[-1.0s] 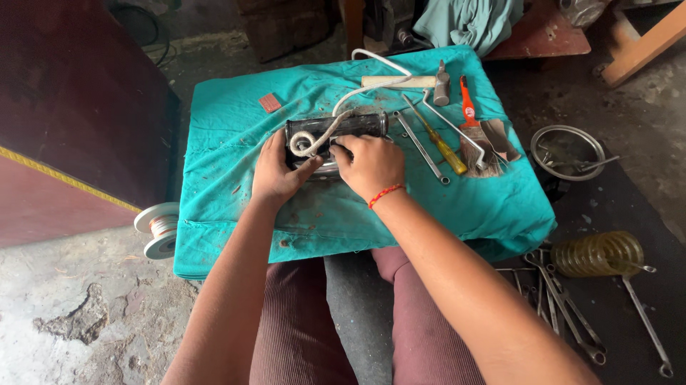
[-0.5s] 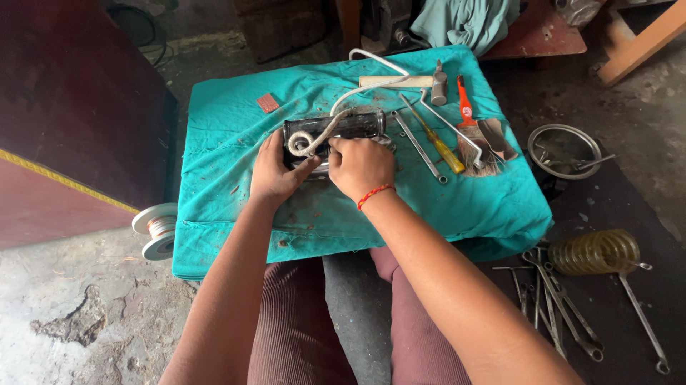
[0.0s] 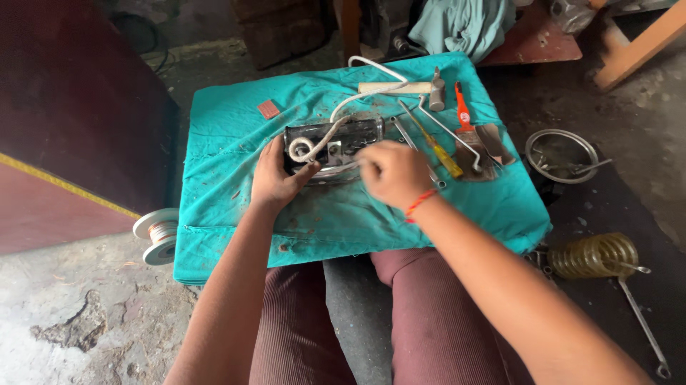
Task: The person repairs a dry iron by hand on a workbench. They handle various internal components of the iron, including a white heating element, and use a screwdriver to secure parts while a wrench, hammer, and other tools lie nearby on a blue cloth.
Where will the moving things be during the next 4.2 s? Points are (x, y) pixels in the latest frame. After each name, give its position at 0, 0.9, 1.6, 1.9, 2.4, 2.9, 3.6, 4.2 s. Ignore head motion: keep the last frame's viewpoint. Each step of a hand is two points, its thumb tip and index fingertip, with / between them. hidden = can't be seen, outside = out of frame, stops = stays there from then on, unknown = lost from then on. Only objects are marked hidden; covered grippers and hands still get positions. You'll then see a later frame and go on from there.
left hand: (316, 165)/(291, 133) (317, 170)/(285, 127) (318, 172)/(284, 130) (320, 179)/(279, 127) (318, 172)/(280, 117) (322, 176)/(281, 120) (319, 167)/(279, 125) (323, 174)/(283, 125)
right hand: (363, 159)/(356, 157) (407, 144)/(402, 140) (395, 153)/(392, 142) (395, 150)/(394, 141) (392, 144)/(391, 135) (387, 137)/(393, 133) (323, 152)/(328, 157) (333, 150)/(333, 144)

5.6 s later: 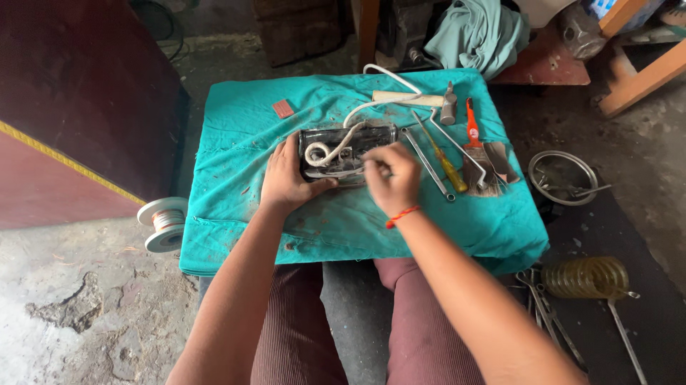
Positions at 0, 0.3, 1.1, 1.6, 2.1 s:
left hand: (335, 185)/(300, 131) (333, 185)/(299, 132) (334, 181)/(300, 137) (336, 183)/(298, 134) (341, 184)/(341, 162)
right hand: (370, 163)/(369, 156) (391, 140)/(388, 100) (342, 127)/(350, 132) (378, 149)/(375, 122) (376, 161)/(378, 143)

